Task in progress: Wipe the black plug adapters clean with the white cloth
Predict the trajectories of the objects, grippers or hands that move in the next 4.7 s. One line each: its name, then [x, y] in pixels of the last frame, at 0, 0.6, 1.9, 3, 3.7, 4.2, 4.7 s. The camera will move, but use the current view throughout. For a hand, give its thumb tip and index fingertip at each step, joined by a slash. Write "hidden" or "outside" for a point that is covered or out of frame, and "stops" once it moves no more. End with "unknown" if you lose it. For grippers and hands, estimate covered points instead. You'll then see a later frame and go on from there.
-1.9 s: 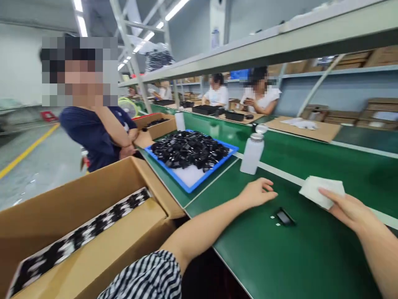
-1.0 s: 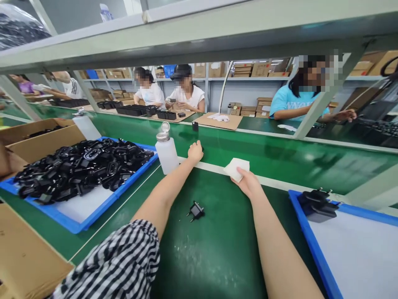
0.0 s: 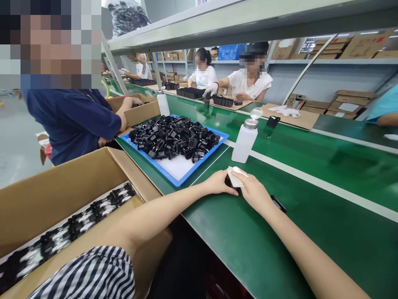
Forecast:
white cloth: [236, 175] [267, 179] stops
black adapter body: [229, 180] [231, 177] [230, 183] [231, 181] [232, 182] [233, 181] [241, 180]
black two-pin plug cap: [278, 204] [278, 204] [239, 180] [239, 181] [237, 179] [237, 178] [243, 178]
left hand: [238, 194]/[237, 179] [234, 190]/[237, 173] [233, 194]/[233, 177] [233, 187]/[233, 176] [227, 188]/[227, 181] [230, 189]/[228, 180] [230, 187]/[234, 181]
right hand: [243, 183]/[229, 172] [275, 183]/[275, 173] [238, 180]/[235, 178] [233, 182]/[235, 179] unknown

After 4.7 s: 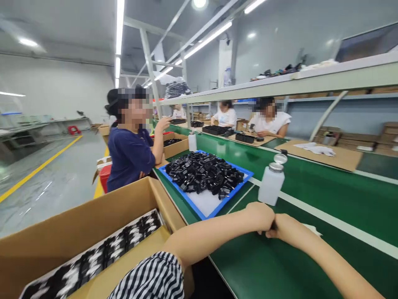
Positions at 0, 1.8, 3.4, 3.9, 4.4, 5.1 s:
white cloth: [312, 230] [312, 230] [306, 235] [310, 232] [301, 222] [291, 216]
left hand: [261, 233]/[264, 226] [266, 232]/[263, 230] [303, 225]/[298, 215] [296, 217]/[303, 220] [280, 201]/[314, 223] [285, 204]/[303, 209]
right hand: [270, 231]/[263, 233] outside [305, 224]/[306, 227] [306, 223]/[313, 225] [306, 224]/[303, 227] [294, 234]/[286, 231]

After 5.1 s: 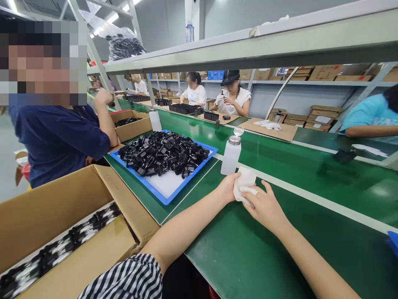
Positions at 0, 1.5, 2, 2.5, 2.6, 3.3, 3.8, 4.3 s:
white cloth: [244, 184] [258, 190] [256, 195] [260, 196] [261, 198] [260, 198] [261, 196] [255, 189]
left hand: [241, 173]/[254, 176] [251, 189]/[250, 189] [248, 196]/[245, 187] [271, 220]/[264, 195] [270, 213]/[263, 189] [265, 204]/[264, 193] [260, 207]/[254, 199] [249, 182]/[254, 186]
right hand: [245, 198]/[239, 197] [259, 187]/[261, 184] [258, 194]/[261, 185] [271, 189]/[272, 184] [272, 188]/[272, 184] [273, 189]/[271, 185] [276, 189]/[273, 186] [274, 184]/[270, 184]

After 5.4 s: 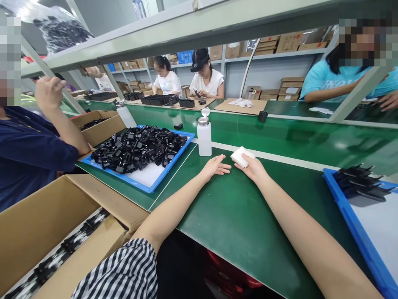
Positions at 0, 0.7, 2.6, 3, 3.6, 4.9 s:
white cloth: [242, 156] [231, 169] [263, 151] [264, 150] [266, 147] [215, 165]
black adapter body: [178, 126] [178, 126] [178, 126] [178, 126] [231, 134] [209, 162]
left hand: [223, 154]/[225, 157] [237, 177]/[234, 157] [236, 172]/[232, 179] [233, 171]/[235, 175] [235, 138]/[228, 132] [217, 167]/[213, 159]
right hand: [241, 155]/[240, 152] [224, 163]/[223, 158] [263, 152]/[262, 145] unknown

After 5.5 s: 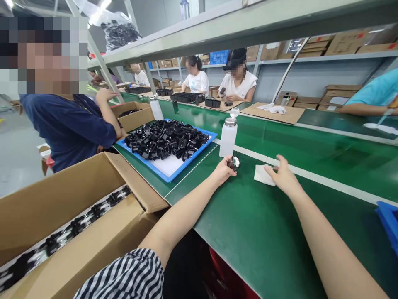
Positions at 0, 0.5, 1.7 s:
black adapter body: [233, 164] [236, 176] [237, 175]
left hand: [237, 174]/[235, 158] [248, 185]/[237, 172] [235, 176]/[240, 165]
right hand: [265, 166]/[270, 160] [289, 165]/[297, 159] [243, 168]/[243, 164]

